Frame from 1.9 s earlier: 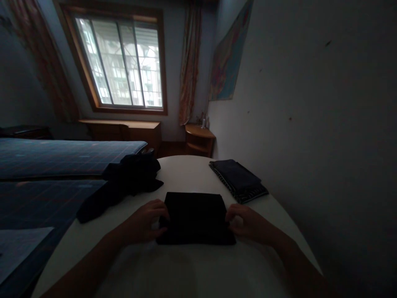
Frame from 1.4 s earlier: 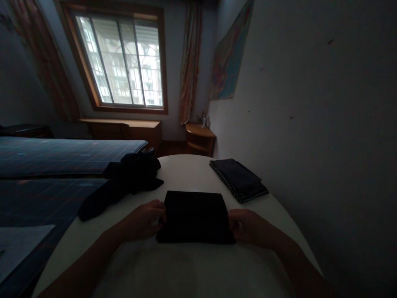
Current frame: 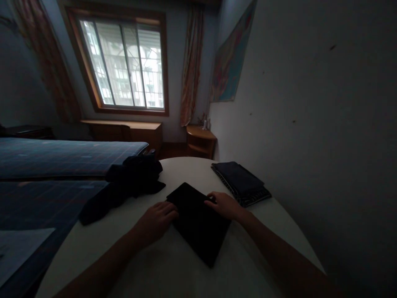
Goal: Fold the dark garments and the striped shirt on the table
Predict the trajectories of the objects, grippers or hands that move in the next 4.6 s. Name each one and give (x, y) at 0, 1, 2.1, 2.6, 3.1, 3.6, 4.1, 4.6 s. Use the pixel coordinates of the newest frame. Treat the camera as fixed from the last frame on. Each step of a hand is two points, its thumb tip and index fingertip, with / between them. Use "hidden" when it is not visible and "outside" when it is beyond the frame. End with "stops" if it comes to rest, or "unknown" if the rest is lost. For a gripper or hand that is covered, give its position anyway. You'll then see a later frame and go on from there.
folded black garment: (198, 220) (217, 224) (243, 169) (247, 172) (247, 171) (250, 174) stops
left hand: (169, 218)/(178, 220) (197, 219)/(187, 200) (221, 173)/(214, 162) (237, 177)/(225, 166) (232, 178)/(225, 168) (199, 195)/(201, 184) (157, 181)/(154, 169) (157, 184)/(162, 177)
right hand: (205, 202)/(207, 199) (224, 212)/(225, 210) (245, 170)/(237, 161) (251, 172)/(247, 167) (242, 167)/(242, 164) (224, 175)/(229, 167) (214, 197)/(213, 192) (215, 198)/(213, 192)

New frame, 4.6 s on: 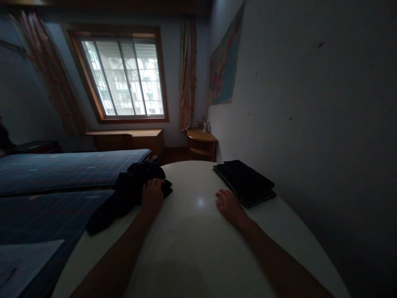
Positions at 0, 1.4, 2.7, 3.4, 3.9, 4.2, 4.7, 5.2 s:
black T-shirt with white neck label: (148, 181) (195, 195) (201, 199) (196, 204) (209, 231) (210, 230) (209, 218) (217, 240)
crumpled dark navy garment: (110, 210) (138, 209) hidden (132, 192) stops
left hand: (160, 190)/(164, 183) (132, 180)/(136, 166) unknown
right hand: (218, 200)/(216, 195) (246, 184)/(245, 178) (244, 185)/(239, 175) (220, 224)/(222, 224) (209, 207)/(207, 200) (213, 202)/(211, 192) (236, 168)/(234, 173) (204, 205)/(200, 195)

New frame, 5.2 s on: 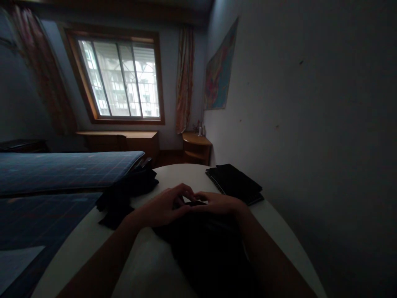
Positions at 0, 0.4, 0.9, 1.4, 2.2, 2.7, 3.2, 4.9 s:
black T-shirt with white neck label: (205, 242) (203, 241) (197, 231) (199, 232) (198, 227) (200, 236) (196, 225) (195, 222)
left hand: (189, 207)/(193, 198) (178, 207)/(178, 198) (176, 180)/(175, 181) (184, 194)/(184, 183) (174, 183)/(170, 173) (157, 214)/(164, 206) unknown
right hand: (193, 207)/(191, 198) (198, 214)/(193, 211) (203, 181)/(200, 177) (207, 173)/(206, 171) (204, 180)/(202, 179) (212, 207)/(205, 184) (213, 181)/(211, 169) (234, 172)/(234, 166)

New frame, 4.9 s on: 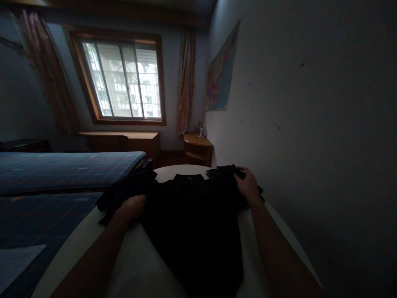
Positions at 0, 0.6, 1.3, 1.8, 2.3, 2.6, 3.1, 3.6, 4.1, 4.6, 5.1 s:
black T-shirt with white neck label: (195, 223) (192, 215) (190, 210) (190, 212) (190, 203) (191, 204) (191, 204) (191, 206) (191, 206) (190, 205) (195, 205)
left hand: (143, 210)/(145, 208) (153, 195)/(150, 184) (164, 237)/(170, 233) (150, 208)/(152, 207) (161, 226)/(164, 221) (158, 219)/(160, 211) (150, 204)/(149, 203) (147, 202)/(145, 202) (145, 205)/(140, 206) (144, 205)/(141, 204) (149, 214)/(150, 213)
right hand: (235, 174)/(235, 168) (230, 176)/(232, 165) (219, 223)/(212, 221) (242, 205)/(234, 204) (214, 221)/(211, 220) (221, 208)/(218, 205) (238, 219)/(222, 204) (236, 225)/(229, 223) (238, 225)/(230, 220) (241, 205)/(240, 204) (252, 192)/(254, 193)

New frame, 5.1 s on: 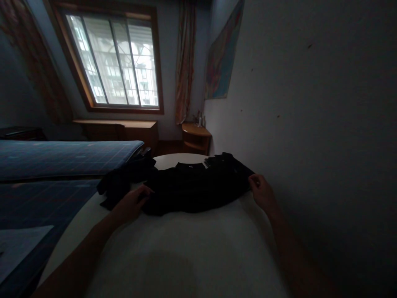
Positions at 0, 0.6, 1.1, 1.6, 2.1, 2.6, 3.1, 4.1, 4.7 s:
black T-shirt with white neck label: (194, 189) (195, 187) (192, 227) (193, 229) (191, 229) (188, 228) (193, 226) (192, 218) (190, 213)
left hand: (150, 197)/(150, 196) (151, 194)/(152, 187) (148, 232)/(156, 237) (156, 209)/(158, 199) (151, 199)/(156, 199) (150, 190)/(152, 189) (166, 219)/(166, 216) (168, 190)/(166, 183) (135, 159)/(131, 157)
right hand: (248, 177)/(249, 179) (261, 174)/(259, 171) (249, 198)/(240, 197) (229, 235)/(222, 221) (225, 296)/(207, 264) (217, 289)/(213, 277) (230, 218)/(223, 211) (209, 193)/(210, 183) (236, 161)/(240, 159)

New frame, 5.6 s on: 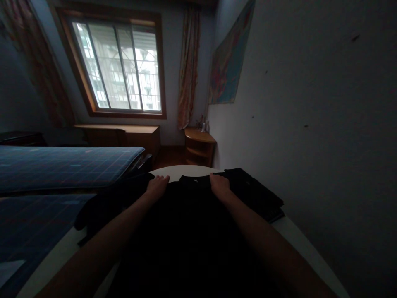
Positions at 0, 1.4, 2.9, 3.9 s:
black T-shirt with white neck label: (191, 233) (194, 241) (190, 257) (189, 257)
left hand: (163, 182)/(167, 182) (163, 213)/(161, 202) (136, 223)/(136, 220) (127, 214)/(130, 210)
right hand: (213, 180)/(211, 179) (233, 165)/(232, 158) outside outside

